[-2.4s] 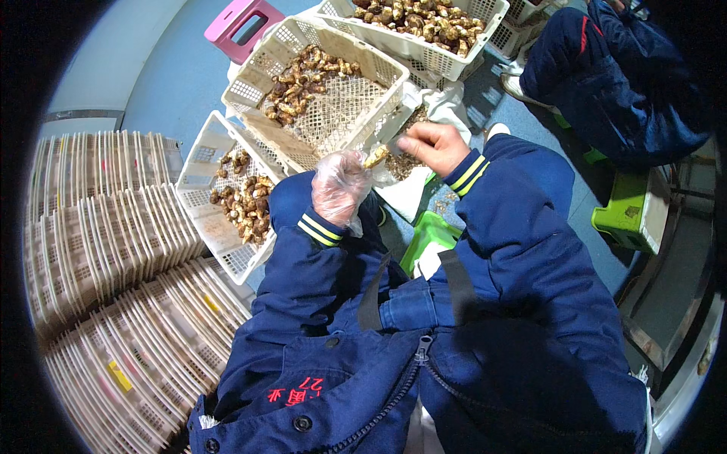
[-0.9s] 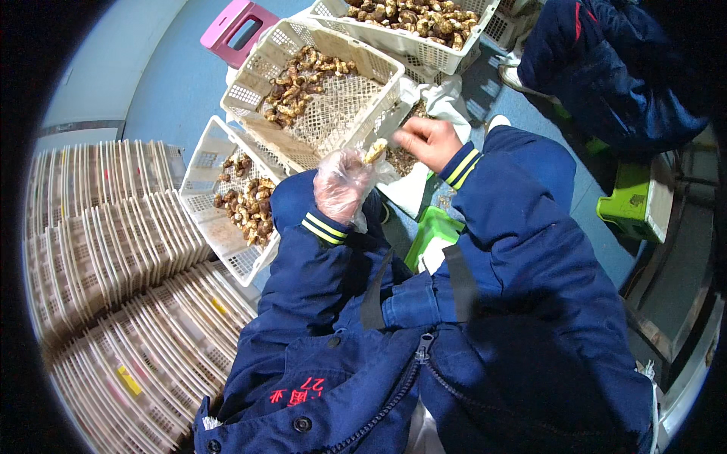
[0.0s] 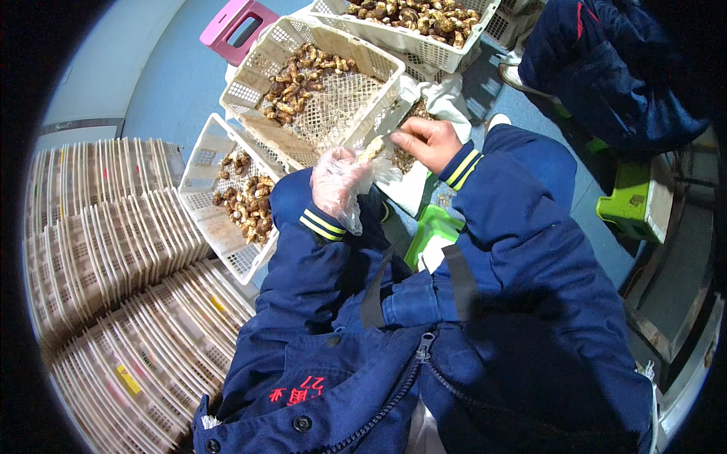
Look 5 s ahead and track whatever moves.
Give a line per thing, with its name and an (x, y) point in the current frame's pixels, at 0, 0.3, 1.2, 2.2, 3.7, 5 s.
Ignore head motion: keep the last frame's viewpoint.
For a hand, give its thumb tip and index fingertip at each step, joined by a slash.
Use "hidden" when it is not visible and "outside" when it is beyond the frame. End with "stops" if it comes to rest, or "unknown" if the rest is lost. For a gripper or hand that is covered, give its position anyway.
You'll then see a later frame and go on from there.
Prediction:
small metal scraper blade: (386, 138) (392, 136) (386, 135) (402, 139) (372, 221) (387, 146)
brown-capped mushroom: (370, 151) (374, 146) (365, 146) (380, 164) (387, 240) (374, 161)
left hand: (366, 163)/(355, 160) (367, 162)/(357, 160) (359, 154)/(363, 143) (307, 139)/(361, 123) (390, 122)/(396, 115) (376, 169)/(377, 151)
right hand: (399, 134)/(404, 138) (400, 133)/(407, 134) (395, 134)/(391, 134) (410, 134)/(399, 136) (373, 212)/(370, 217) (391, 140)/(397, 146)

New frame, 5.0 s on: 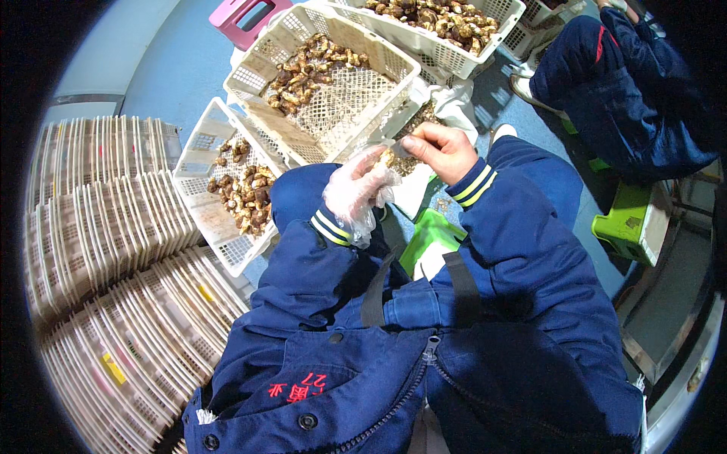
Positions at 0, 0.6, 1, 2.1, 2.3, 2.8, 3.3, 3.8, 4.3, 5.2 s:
small metal scraper blade: (400, 149) (400, 152) (397, 156) (408, 147) (410, 143) (409, 141) (402, 148) (407, 138) (406, 141) (433, 133)
left hand: (386, 172)/(387, 152) (385, 172)/(387, 153) (388, 172)/(389, 153) (381, 162)/(382, 159) (388, 162)/(386, 150) (386, 166)/(386, 150) (386, 164)/(384, 146) (396, 177)/(401, 159) (396, 175)/(398, 157) (252, 137)/(250, 127)
right hand: (405, 144)/(410, 150) (405, 145)/(414, 149) (406, 144)/(413, 147) (411, 139)/(418, 149) (410, 137)/(417, 146) (411, 138)/(416, 144) (407, 144)/(412, 149) (409, 140)/(413, 142) (410, 139)/(416, 142) (437, 130)/(445, 140)

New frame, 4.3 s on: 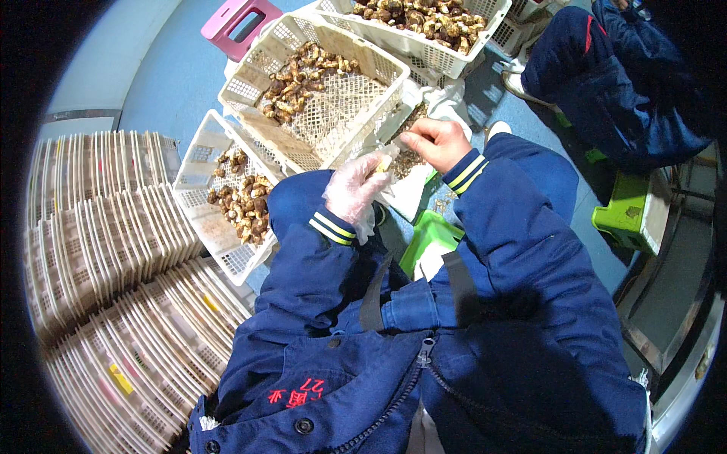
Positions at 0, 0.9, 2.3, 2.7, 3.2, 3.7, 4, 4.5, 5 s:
small metal scraper blade: (398, 144) (424, 135) (403, 155) (386, 158) (401, 161) (390, 163) (387, 162) (389, 158) (387, 167)
brown-capped mushroom: hidden hidden (319, 96) (361, 160) (376, 178) (378, 172) (373, 169) stops
left hand: (389, 178)/(391, 161) (247, 148)/(245, 138) (315, 101)/(322, 88) (351, 158)/(363, 142) (383, 192)/(390, 174) (384, 185)/(388, 169) (375, 181)/(379, 166) (373, 173)/(381, 166) (378, 172)/(388, 172)
right hand: (401, 142)/(408, 145) (428, 132)/(436, 141) (407, 152)/(416, 158) (393, 153)/(398, 158) (405, 157)/(411, 159) (397, 163)/(401, 162) (395, 161)/(400, 164) (395, 156)/(398, 157) (393, 162)/(399, 165)

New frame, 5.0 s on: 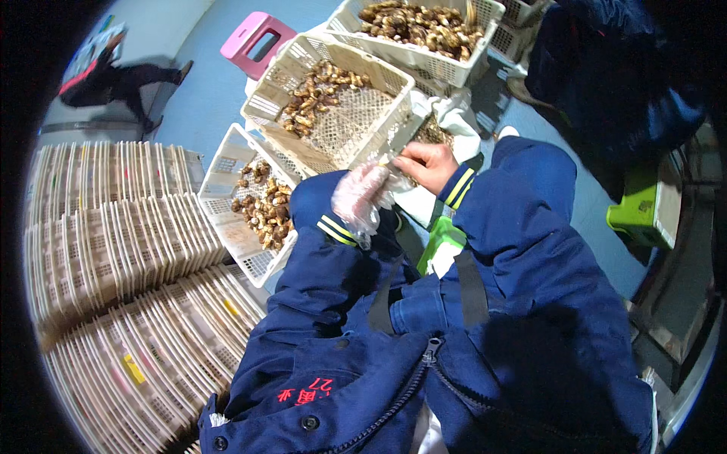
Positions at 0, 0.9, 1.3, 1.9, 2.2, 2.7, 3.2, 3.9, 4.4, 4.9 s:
brown-capped mushroom: (382, 163) (383, 171) (384, 174) (381, 170) (379, 172) (379, 173) (375, 174) (379, 177) (379, 176) (373, 179)
left hand: (383, 170)/(393, 171) (389, 167)/(398, 172) (378, 162)/(392, 167) (370, 163)/(386, 164) (369, 162)/(383, 164) (386, 183)/(381, 167) (374, 162)/(384, 158) (375, 159)/(389, 164) (376, 163)/(387, 166) (381, 176)/(386, 170)
right hand: (397, 160)/(403, 164) (412, 148)/(420, 154) (402, 162)/(408, 162) (404, 153)/(411, 154) (404, 153)/(410, 156) (404, 153)/(411, 154) (405, 152)/(413, 155) (399, 161)/(406, 162) (395, 167)/(400, 167) (398, 160)/(403, 159)

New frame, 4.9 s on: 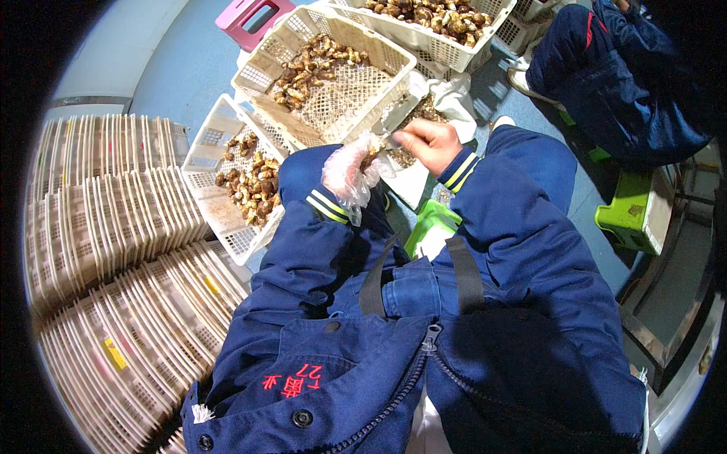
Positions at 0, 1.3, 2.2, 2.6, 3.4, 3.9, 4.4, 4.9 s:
small metal scraper blade: (391, 141) (390, 143) (398, 132) (384, 145) (383, 147) (385, 145) (413, 129) (422, 123)
brown-capped mushroom: (370, 157) (375, 156) (372, 157) (373, 156) (370, 156) (370, 157) (319, 134) hidden
left hand: (379, 154)/(385, 149) (375, 143)/(386, 141) (382, 152)/(386, 140) (366, 139)/(375, 138) (375, 162)/(377, 135) (376, 169)/(381, 146) (311, 112)/(329, 108) (268, 120)/(254, 117)
right hand: (398, 138)/(403, 138) (396, 140)/(400, 145) (400, 133)/(405, 135) (393, 140)/(397, 142) (392, 145)/(395, 144) (392, 144)/(395, 141) (416, 124)/(420, 126) (429, 119)/(432, 127)

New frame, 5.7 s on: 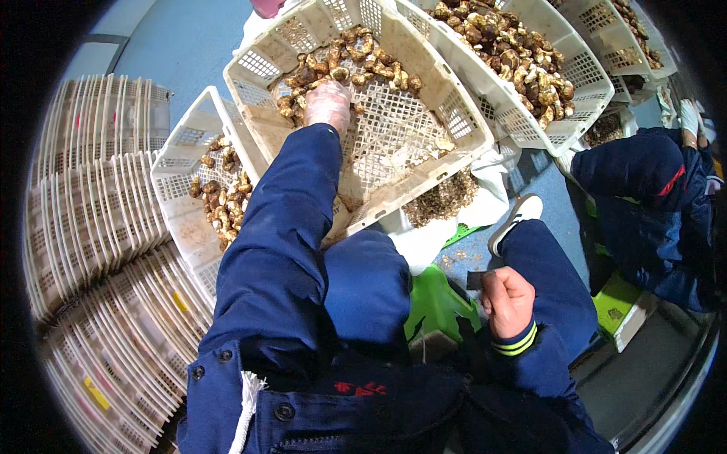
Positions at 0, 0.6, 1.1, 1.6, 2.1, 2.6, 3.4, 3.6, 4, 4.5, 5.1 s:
small metal scraper blade: (475, 279) (433, 197) (404, 196) (417, 204) (420, 204) (414, 194) (472, 313) (469, 315) (467, 284) (462, 280) (447, 292)
brown-capped mushroom: hidden hidden (260, 124) (295, 166) (294, 147) (277, 130) (444, 315) (445, 324) (440, 297) (432, 280) (432, 287)
stained white plastic basket with mushrooms: (358, 113) (360, 107) (353, 101) (366, 96) (366, 97) (358, 106) (373, 131) stops
left hand: (339, 99)/(339, 97) (285, 118)/(271, 117) (283, 125)/(277, 129) (304, 178)/(297, 175) (307, 157)/(307, 155) (291, 137)/(287, 141) (444, 336)/(458, 305) (447, 345)/(458, 311) (440, 315)/(450, 291) (422, 297)/(435, 272) (428, 303)/(439, 279)
right hand: (487, 278)/(484, 291) (440, 198)/(434, 201) (408, 196)/(409, 194) (420, 204)/(418, 205) (422, 203)/(419, 204) (416, 194)/(417, 201) (485, 316)/(480, 312) (475, 316)/(476, 312) (473, 284)/(478, 282) (464, 279)/(470, 279) (452, 290)/(460, 289)

